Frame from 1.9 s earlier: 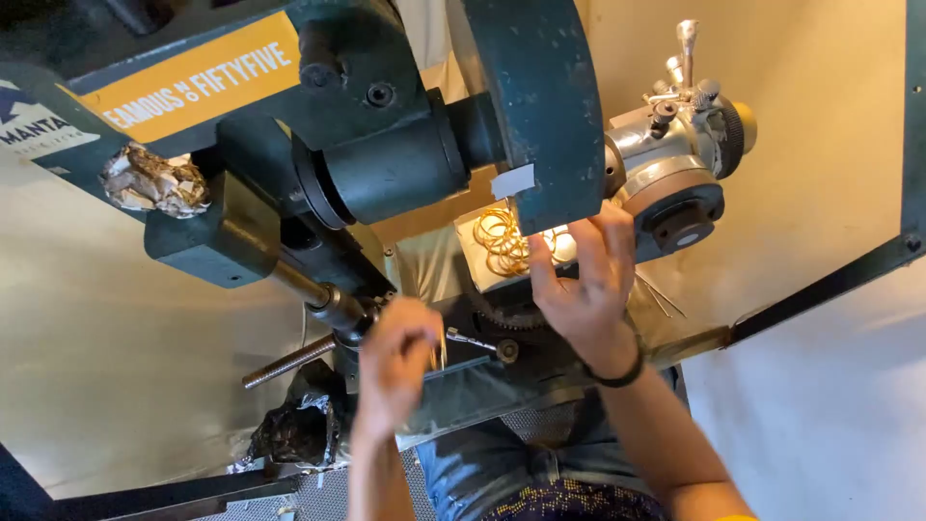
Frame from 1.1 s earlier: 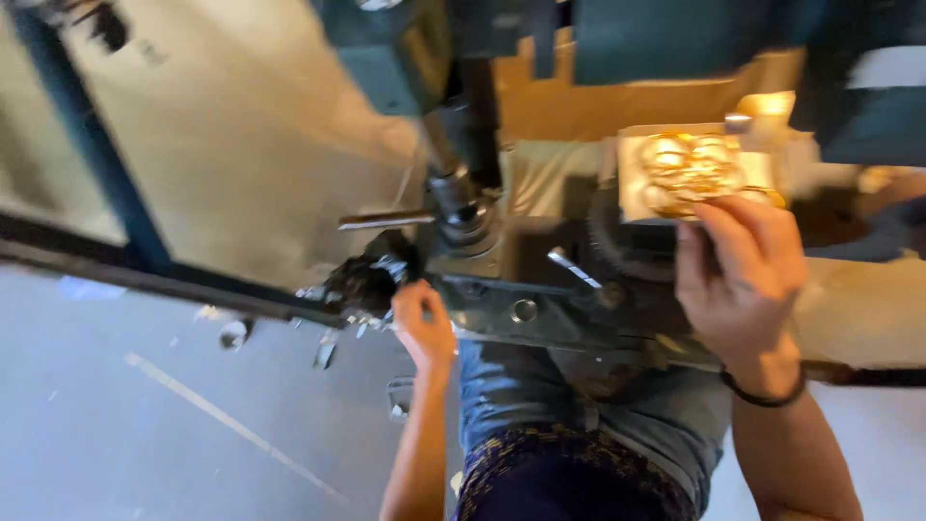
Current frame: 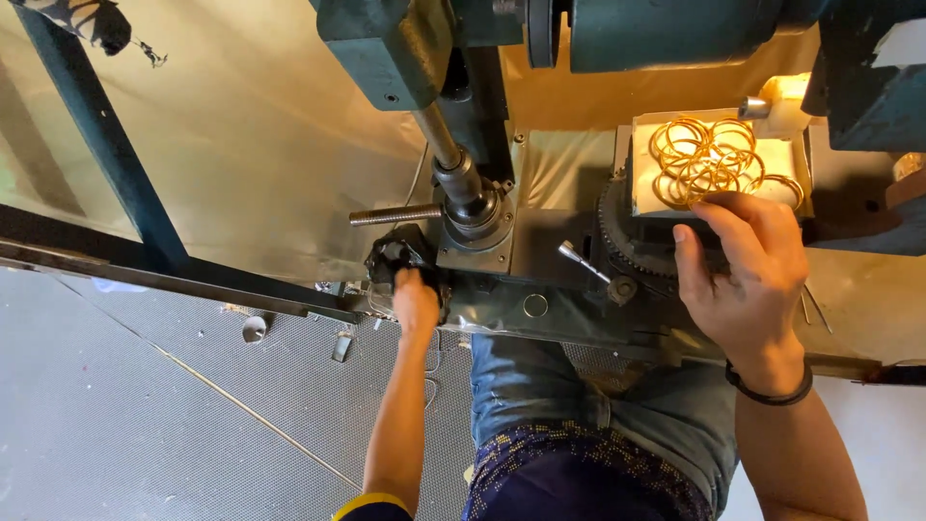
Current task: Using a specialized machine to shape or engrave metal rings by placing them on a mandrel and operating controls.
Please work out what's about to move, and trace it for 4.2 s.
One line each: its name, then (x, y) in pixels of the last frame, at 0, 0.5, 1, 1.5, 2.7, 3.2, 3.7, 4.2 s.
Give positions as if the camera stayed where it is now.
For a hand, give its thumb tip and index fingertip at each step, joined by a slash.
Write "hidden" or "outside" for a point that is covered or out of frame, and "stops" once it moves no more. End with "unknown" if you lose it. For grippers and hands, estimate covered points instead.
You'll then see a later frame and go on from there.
left hand: (420, 291)/(419, 279) (399, 258)/(401, 251) (388, 270)/(385, 265) (404, 270)/(393, 277) (416, 268)/(383, 253) (385, 273)/(384, 284) (394, 265)/(392, 273) (394, 262)/(386, 282)
right hand: (686, 224)/(697, 206) (676, 223)/(686, 208) (429, 333)/(397, 291) (458, 291)/(460, 288) (463, 293)/(459, 289) (465, 290)/(462, 282) (469, 283)/(467, 274) (462, 275)/(458, 267)

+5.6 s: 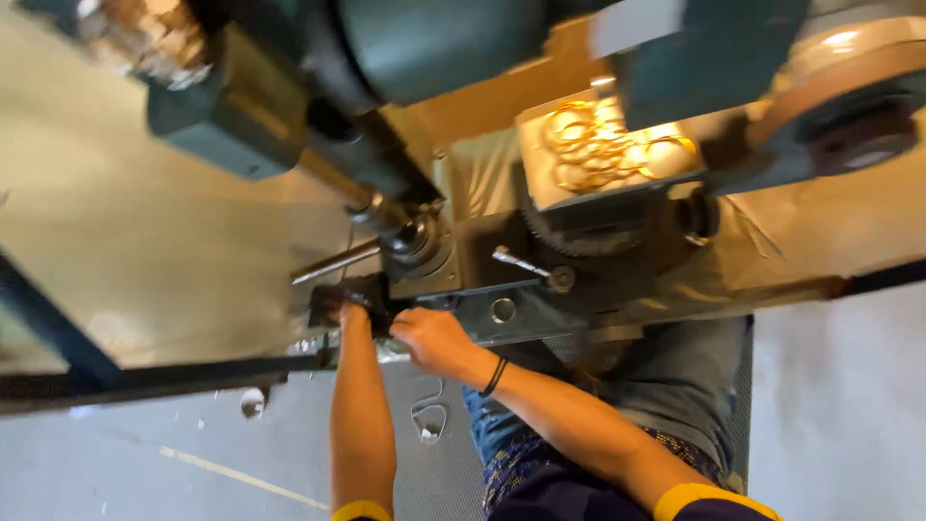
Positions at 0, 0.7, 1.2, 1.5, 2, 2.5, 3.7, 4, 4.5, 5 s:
white plastic mandrel: hidden hidden (351, 338) (460, 322) (504, 326) (528, 325) (613, 267) (632, 260) (615, 288) (628, 270)
plain gold ring: hidden hidden hidden hidden hidden hidden hidden hidden (600, 284) (546, 182)
left hand: (354, 302)/(334, 292) (341, 323)/(329, 320) (330, 346)/(337, 331) (449, 339)/(440, 324) (517, 355)/(478, 320) (560, 366)/(505, 311) (562, 174)/(553, 186) (550, 187)/(501, 221) (595, 313)/(610, 255) (552, 202)/(546, 163)
right hand: (402, 333)/(396, 336) (392, 316)/(395, 326) (424, 335)/(414, 316) (458, 351)/(465, 298) (511, 334)/(507, 304) (529, 333)/(521, 305) (615, 282)/(624, 255) (632, 274)/(650, 250) (617, 306)/(629, 280) (630, 283)/(648, 262)

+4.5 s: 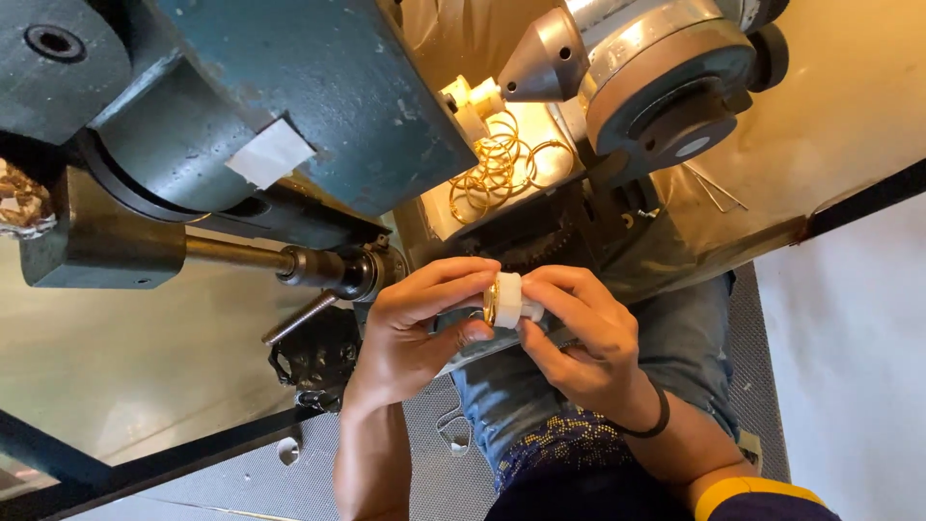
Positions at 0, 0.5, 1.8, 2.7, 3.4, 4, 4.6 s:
faceted gold ring: (475, 321) (475, 321) (475, 321) (463, 328) (457, 376) stops
white plastic mandrel: (511, 300) (524, 277) hidden hidden hidden hidden hidden
plain gold ring: (491, 301) (430, 208) hidden hidden hidden hidden hidden
left hand: (494, 329)/(492, 271) (442, 225)/(423, 191) (307, 348)/(294, 349) (474, 337)/(473, 337) (446, 386)/(396, 385) (451, 395)/(415, 383) (454, 405)/(422, 396)
right hand: (524, 314)/(526, 287) (530, 289)/(539, 265) (474, 362)/(459, 336) (491, 345)/(478, 325) (485, 377)/(479, 369) (492, 372)/(483, 368) (491, 369)/(480, 367)

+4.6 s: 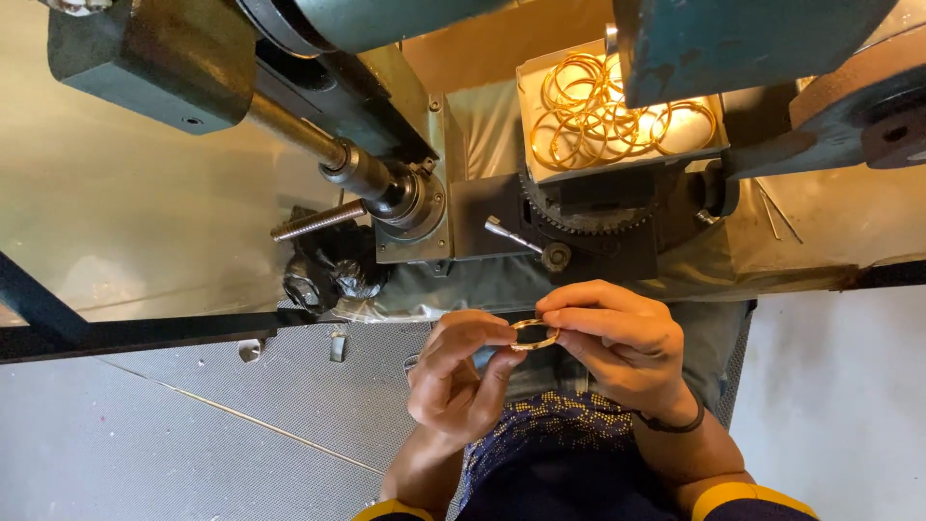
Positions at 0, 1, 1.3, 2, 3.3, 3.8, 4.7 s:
faceted gold ring: (532, 334) (534, 333) (531, 334) (485, 283) (528, 279) (528, 279) hidden
plain gold ring: hidden hidden hidden hidden (582, 230) (584, 245) (557, 71)
left hand: (517, 355)/(490, 338) (506, 342)/(490, 328) (504, 342)/(489, 328) (469, 283)/(465, 283) (595, 269)/(592, 259) (601, 278)/(583, 223) (539, 92)/(541, 114)
right hand: (556, 329)/(548, 324) (553, 346)/(550, 336) (549, 345)/(546, 335) (599, 288)/(595, 274) (604, 295)/(609, 245) (595, 291)/(602, 255) (624, 85)/(678, 175)

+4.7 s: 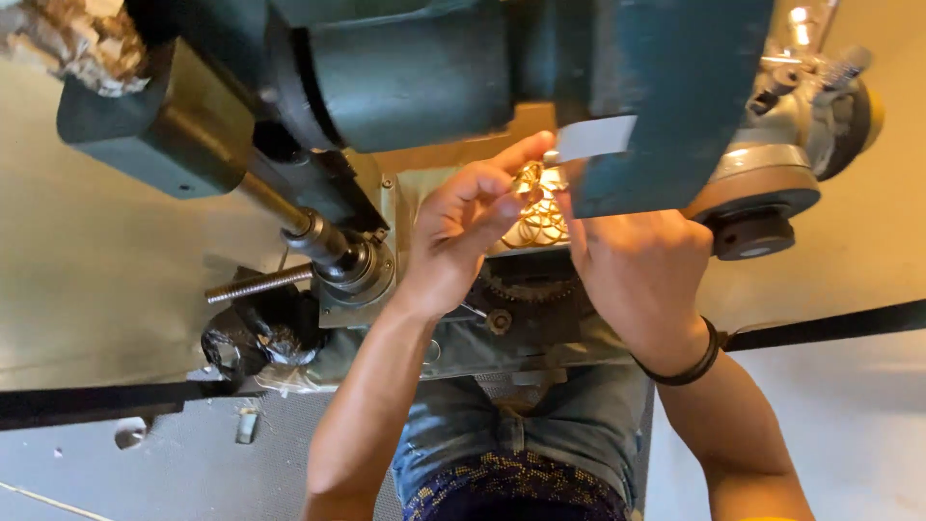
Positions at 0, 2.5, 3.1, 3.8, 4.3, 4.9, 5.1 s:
plain gold ring: (527, 182) (534, 171) (530, 169) (571, 284) (569, 289) (572, 309) (568, 289)
knurled indexing wheel with yellow cap: (854, 127) hidden (862, 132) (882, 130) stops
left hand: (514, 197)/(512, 211) (596, 190)/(586, 136) (590, 186)/(580, 143) (570, 301)/(582, 263) (579, 333)/(578, 253) (559, 293)/(583, 278) (580, 328)/(572, 256)
right hand: (564, 191)/(606, 260) (864, 116)/(835, 97) (906, 79)/(849, 145) (570, 315)/(576, 304) (576, 318)/(573, 305) (570, 331)/(575, 325) (572, 318)/(571, 304)

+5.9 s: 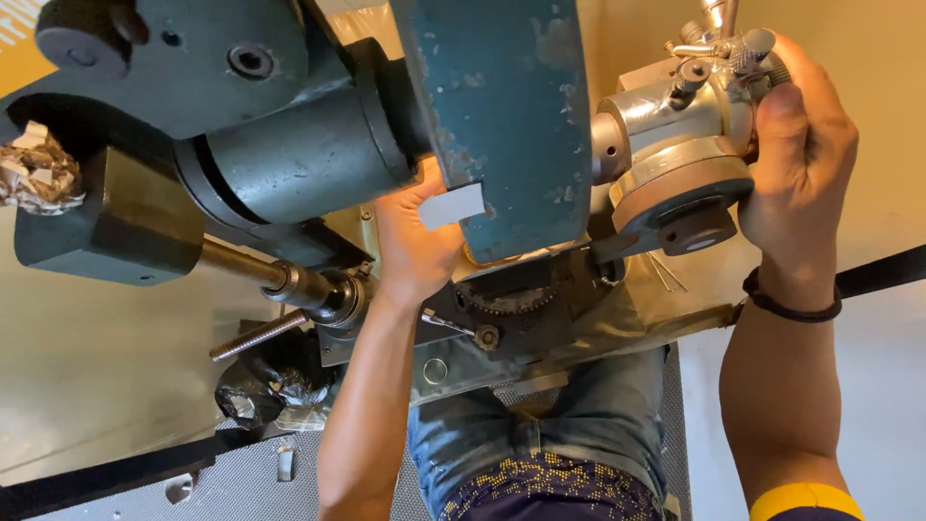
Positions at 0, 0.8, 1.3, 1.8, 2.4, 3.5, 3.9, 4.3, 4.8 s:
knurled indexing wheel with yellow cap: (773, 87) (773, 86) (778, 110) stops
left hand: (447, 216)/(444, 228) (478, 225)/(481, 216) (480, 222)/(472, 219) (475, 231)/(467, 202) (492, 180)/(492, 162) (489, 164)/(493, 153) (480, 206)/(516, 192) (513, 198)/(502, 157) (516, 204)/(514, 171)
right hand: (785, 90)/(754, 43) (789, 98)/(757, 38) (503, 202)/(525, 196) (516, 225)/(531, 273) (506, 212)/(532, 221) (507, 204)/(528, 173) (537, 213)/(561, 268) (527, 193)/(516, 216) (536, 212)/(528, 211)

